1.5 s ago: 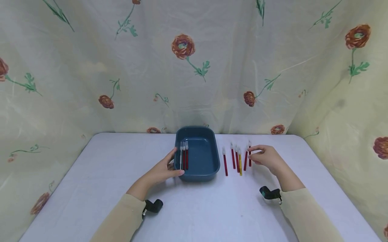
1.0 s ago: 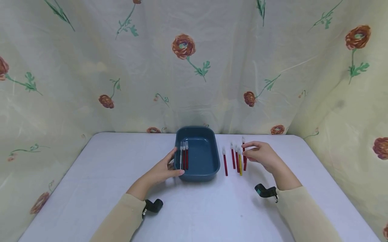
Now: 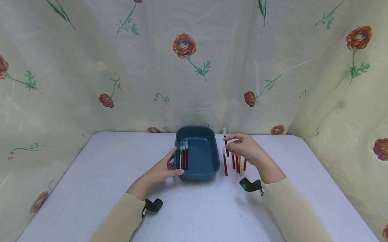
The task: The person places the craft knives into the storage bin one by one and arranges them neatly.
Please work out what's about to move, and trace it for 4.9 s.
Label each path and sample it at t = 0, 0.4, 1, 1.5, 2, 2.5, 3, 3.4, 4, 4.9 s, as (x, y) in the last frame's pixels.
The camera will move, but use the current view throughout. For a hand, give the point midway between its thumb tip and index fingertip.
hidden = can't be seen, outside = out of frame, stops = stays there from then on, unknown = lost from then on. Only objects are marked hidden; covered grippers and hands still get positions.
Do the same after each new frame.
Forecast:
red craft knife with clear cap: (226, 143) (218, 141) (206, 141) (198, 146) (194, 149) (191, 153) stops
right hand: (227, 142) (220, 140) (208, 141) (201, 144) (197, 146) (195, 149) (194, 150) (193, 150) (196, 149) (206, 145)

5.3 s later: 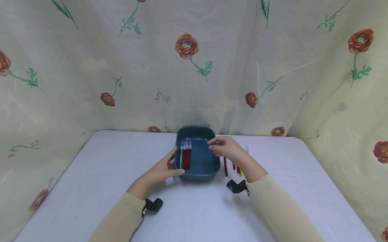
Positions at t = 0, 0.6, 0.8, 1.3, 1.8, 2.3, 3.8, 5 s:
right hand: (212, 144) (227, 145) (232, 146) (239, 152) (245, 155) (245, 158) (246, 160) (246, 156)

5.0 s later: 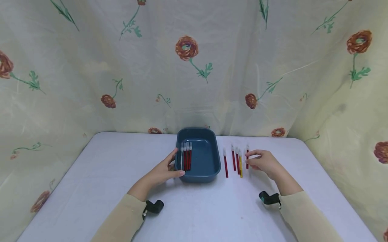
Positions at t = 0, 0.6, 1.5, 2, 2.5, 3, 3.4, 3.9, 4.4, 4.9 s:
red craft knife with clear cap: (247, 157) (239, 154) (223, 148) (213, 147) (204, 146) (197, 149) (194, 153) (193, 154) stops
right hand: (246, 157) (239, 153) (224, 149) (215, 147) (206, 147) (200, 149) (199, 150) (197, 151) stops

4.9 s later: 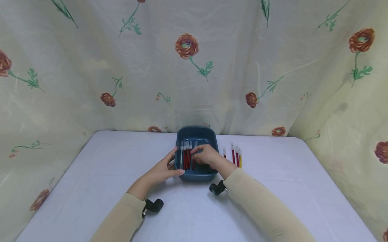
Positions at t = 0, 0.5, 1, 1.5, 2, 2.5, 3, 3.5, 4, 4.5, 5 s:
right hand: (196, 153) (200, 148) (210, 145) (223, 145) (233, 149) (239, 154) (241, 159) (241, 162) stops

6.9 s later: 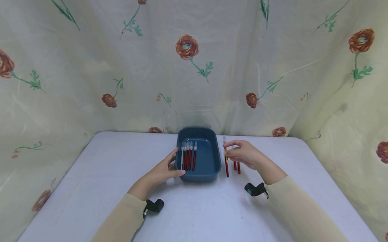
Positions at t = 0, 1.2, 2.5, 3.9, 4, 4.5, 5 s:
yellow craft knife with clear cap: (226, 149) (202, 148) (197, 154) stops
right hand: (226, 148) (205, 147) (200, 151) (209, 145) (210, 145) (223, 146) (233, 152)

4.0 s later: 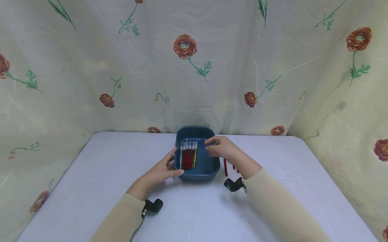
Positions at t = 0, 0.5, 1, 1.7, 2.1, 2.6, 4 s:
red craft knife with clear cap: (238, 169) (238, 169) (238, 169) (238, 169) (239, 160) (241, 160) (231, 151)
right hand: (209, 144) (222, 146) (232, 152) (238, 158) (237, 161) (239, 162) (229, 150)

